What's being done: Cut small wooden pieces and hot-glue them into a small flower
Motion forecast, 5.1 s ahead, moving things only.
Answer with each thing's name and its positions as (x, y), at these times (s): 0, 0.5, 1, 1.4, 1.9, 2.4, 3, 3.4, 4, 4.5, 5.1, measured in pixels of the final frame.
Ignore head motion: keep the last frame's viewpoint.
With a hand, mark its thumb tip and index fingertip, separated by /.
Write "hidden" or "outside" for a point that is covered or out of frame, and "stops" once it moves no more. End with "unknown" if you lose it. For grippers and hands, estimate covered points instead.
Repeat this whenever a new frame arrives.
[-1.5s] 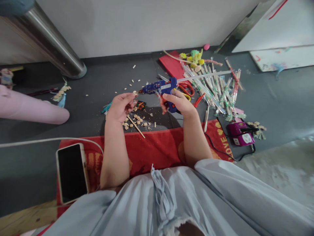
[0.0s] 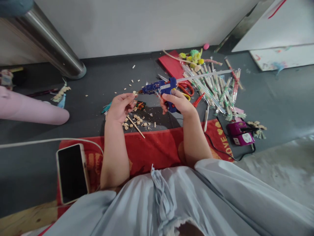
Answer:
blue hot glue gun: (164, 87) (164, 87) (167, 86) (165, 94) (162, 99) (153, 96) stops
small wooden flower: (135, 93) (135, 93) (135, 93) (129, 91) (121, 88) (116, 88) (116, 88) (119, 89) (136, 94) stops
left hand: (137, 95)/(136, 98) (137, 95)/(136, 97) (136, 95)/(135, 97) (133, 90)/(131, 94) (123, 86)/(122, 90) (117, 86)/(118, 91) (117, 87)/(118, 91) (121, 88)/(121, 92) (137, 95)/(134, 98) (138, 94)/(135, 98) (139, 97)/(136, 99)
right hand: (161, 96)/(163, 103) (162, 95)/(163, 104) (163, 95)/(163, 102) (167, 101)/(164, 91) (173, 102)/(167, 93) (145, 101)/(143, 101) (136, 94)/(136, 96) (138, 95)/(137, 95) (141, 94)/(140, 88) (143, 97)/(137, 92) (142, 97)/(139, 91)

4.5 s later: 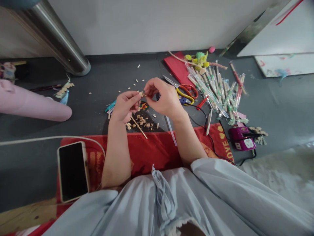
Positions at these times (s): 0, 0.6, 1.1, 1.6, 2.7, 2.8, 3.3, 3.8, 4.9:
left hand: (144, 94)/(140, 98) (144, 97)/(142, 99) (144, 97)/(141, 99) (147, 99)/(140, 101) (148, 100)/(142, 100) (148, 100)/(142, 100) (147, 99)/(142, 100) (147, 97)/(142, 101) (146, 96)/(142, 100)
right hand: (149, 97)/(143, 92) (148, 97)/(145, 91) (148, 97)/(145, 92) (144, 97)/(146, 89) (145, 101)/(142, 98) stops

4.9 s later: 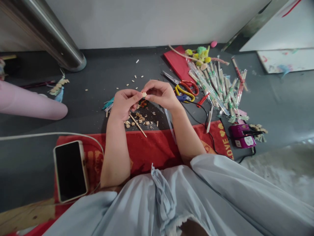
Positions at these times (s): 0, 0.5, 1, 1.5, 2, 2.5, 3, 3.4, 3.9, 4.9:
small wooden flower: (144, 94) (142, 93) (142, 91) (140, 90) (138, 88) (136, 88) (132, 88) (133, 89) (136, 92) (135, 91)
left hand: (145, 93)/(140, 97) (142, 92)/(138, 96) (142, 88)/(139, 96) (143, 89)/(140, 96) (141, 88)/(139, 94) (137, 84)/(139, 91) (133, 81)/(137, 91) (134, 83)/(136, 92) (138, 89)/(133, 97) (136, 86)/(135, 96)
right hand: (144, 99)/(142, 93) (142, 96)/(140, 93) (141, 92)/(142, 91) (140, 93)/(140, 92) (145, 89)/(142, 93) (168, 73)/(166, 77) (149, 91)/(151, 94) (144, 91)/(141, 91) (141, 91)/(138, 93) (143, 90)/(141, 88)

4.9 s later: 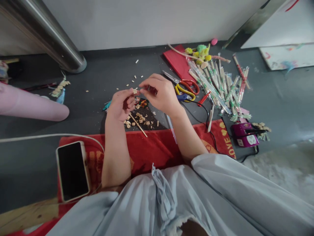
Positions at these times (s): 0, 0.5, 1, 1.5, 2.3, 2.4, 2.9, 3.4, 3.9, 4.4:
left hand: (136, 86)/(135, 96) (140, 89)/(136, 96) (140, 88)/(136, 94) (139, 89)/(136, 99) (135, 90)/(133, 101) (136, 90)/(133, 101) (132, 97)/(136, 101) (132, 97)/(136, 100) (132, 97)/(136, 100) (132, 92)/(134, 98)
right hand: (143, 90)/(140, 88) (141, 94)/(134, 92) (140, 91)/(137, 89) (137, 94)/(134, 90) (134, 98)/(130, 93) (134, 98)/(130, 93) (134, 99)/(131, 95) (134, 99)/(131, 95) (133, 99)/(131, 95) (134, 98)/(130, 91)

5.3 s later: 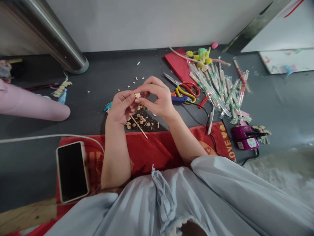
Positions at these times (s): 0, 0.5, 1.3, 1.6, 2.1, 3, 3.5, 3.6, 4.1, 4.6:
small wooden flower: (138, 95) (140, 94) (143, 95) (143, 96) (141, 100) (139, 94) (142, 95) (142, 98) (147, 112) (152, 120)
left hand: (135, 92)/(136, 102) (141, 92)/(138, 99) (145, 93)/(141, 101) (141, 95)/(138, 104) (139, 100)/(140, 103) (139, 93)/(137, 95) (130, 81)/(134, 95) (128, 79)/(132, 97) (127, 85)/(128, 101) (129, 79)/(127, 95)
right hand: (136, 99)/(133, 92) (137, 96)/(138, 96) (144, 98)/(142, 97) (143, 98)/(140, 95) (138, 103)/(137, 99) (137, 97)/(136, 92) (142, 97)/(140, 95) (144, 100)/(141, 100) (151, 112)/(150, 113) (150, 123)/(156, 121)

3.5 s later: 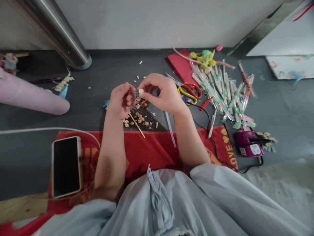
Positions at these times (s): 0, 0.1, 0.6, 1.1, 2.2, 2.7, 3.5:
small wooden flower: (141, 92) (141, 95) (144, 110) (149, 117) (146, 126) (143, 121) hidden
left hand: (129, 77)/(133, 92) (127, 75)/(131, 94) (125, 80)/(127, 97) (128, 74)/(126, 91) (129, 108)/(128, 118) (105, 104)/(114, 118) (104, 104)/(116, 118)
right hand: (140, 94)/(139, 93) (142, 98)/(140, 97) (149, 110)/(148, 112) (147, 121)/(153, 119) (149, 129)/(148, 126) (146, 125)/(145, 123) (136, 128)/(133, 128)

